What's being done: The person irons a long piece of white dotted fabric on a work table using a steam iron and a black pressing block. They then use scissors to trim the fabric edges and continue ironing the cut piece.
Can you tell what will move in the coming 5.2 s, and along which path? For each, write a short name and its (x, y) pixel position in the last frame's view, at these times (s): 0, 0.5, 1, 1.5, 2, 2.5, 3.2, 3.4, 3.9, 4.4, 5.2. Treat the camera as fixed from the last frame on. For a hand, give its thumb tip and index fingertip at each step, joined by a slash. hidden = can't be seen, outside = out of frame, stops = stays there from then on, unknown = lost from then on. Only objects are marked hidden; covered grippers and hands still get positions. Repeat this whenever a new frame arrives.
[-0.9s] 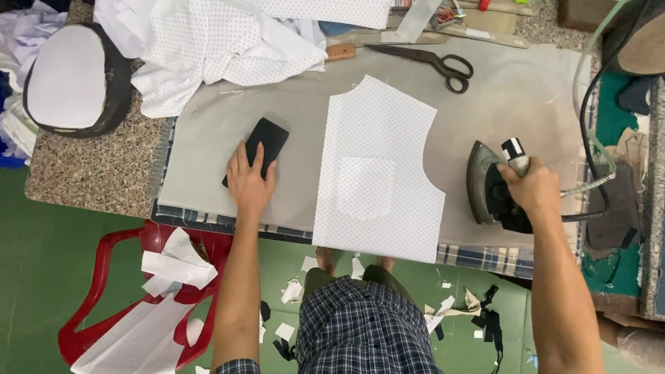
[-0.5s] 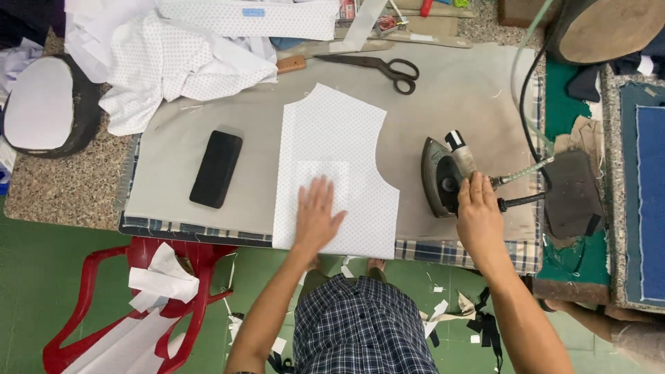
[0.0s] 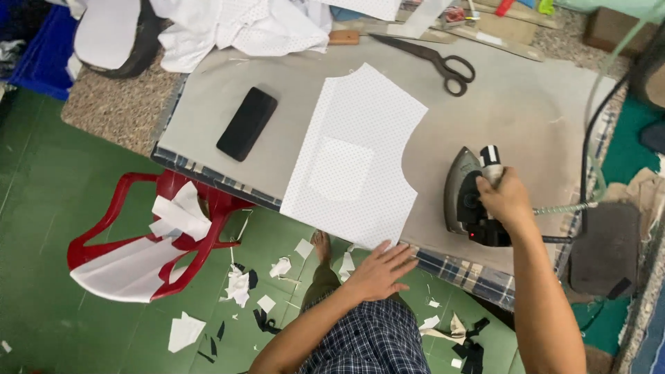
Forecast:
steam iron: (476, 197) (380, 199) (317, 186) (318, 185) (326, 190) (328, 191) (329, 192) (331, 192) (338, 193) (378, 209) (506, 189)
black pressing block: (246, 124) (246, 124) (246, 124) (246, 107) (232, 120) (232, 118) (254, 150) (258, 154) (258, 154) (300, 190) (375, 198)
left hand: (412, 291)/(417, 262) (266, 167)/(247, 143) (247, 130)/(232, 109) (243, 121)/(230, 100) (228, 132)/(219, 113) (229, 130)/(219, 112) (257, 167)/(243, 143) (263, 169)/(248, 143) (265, 165)/(249, 143) (307, 205)/(309, 178) (388, 213)/(387, 186)
right hand: (477, 179)/(500, 172) (371, 197)/(385, 174) (299, 191)/(312, 175) (294, 184)/(314, 172) (301, 190)/(320, 178) (302, 189)/(321, 178) (301, 191)/(319, 183) (304, 196)/(322, 188) (310, 202)/(323, 186) (349, 219)/(360, 201) (505, 215)/(528, 189)

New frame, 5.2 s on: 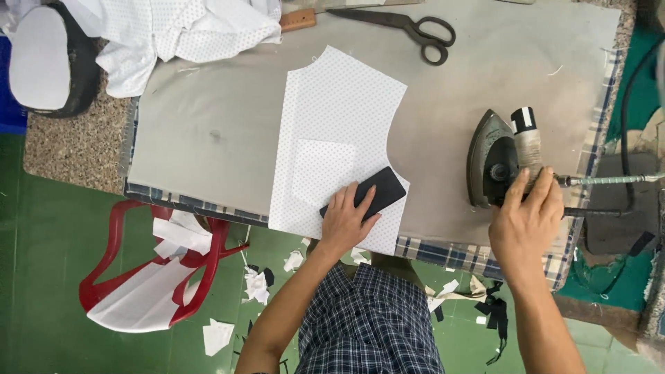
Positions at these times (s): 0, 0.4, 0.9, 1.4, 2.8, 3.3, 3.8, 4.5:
black pressing block: (364, 199) (330, 203) (274, 195) (273, 194) (193, 144) stops
white dotted shirt panel with pocket: (336, 154) (336, 154) (336, 154) (336, 154) (331, 157) (330, 175) stops
left hand: (380, 215)/(373, 187) (332, 222)/(349, 199) (282, 213)/(291, 185) (282, 211)/(289, 185) (305, 194)/(290, 160) (303, 194)/(291, 161) (306, 191)/(291, 152) (306, 191)/(294, 154)
right hand: (505, 200)/(528, 170) (398, 209)/(414, 192) (330, 207)/(335, 185) (336, 206)/(338, 187) (352, 201)/(362, 177) (350, 202)/(361, 178) (343, 191)/(353, 166) (458, 177)/(479, 157)

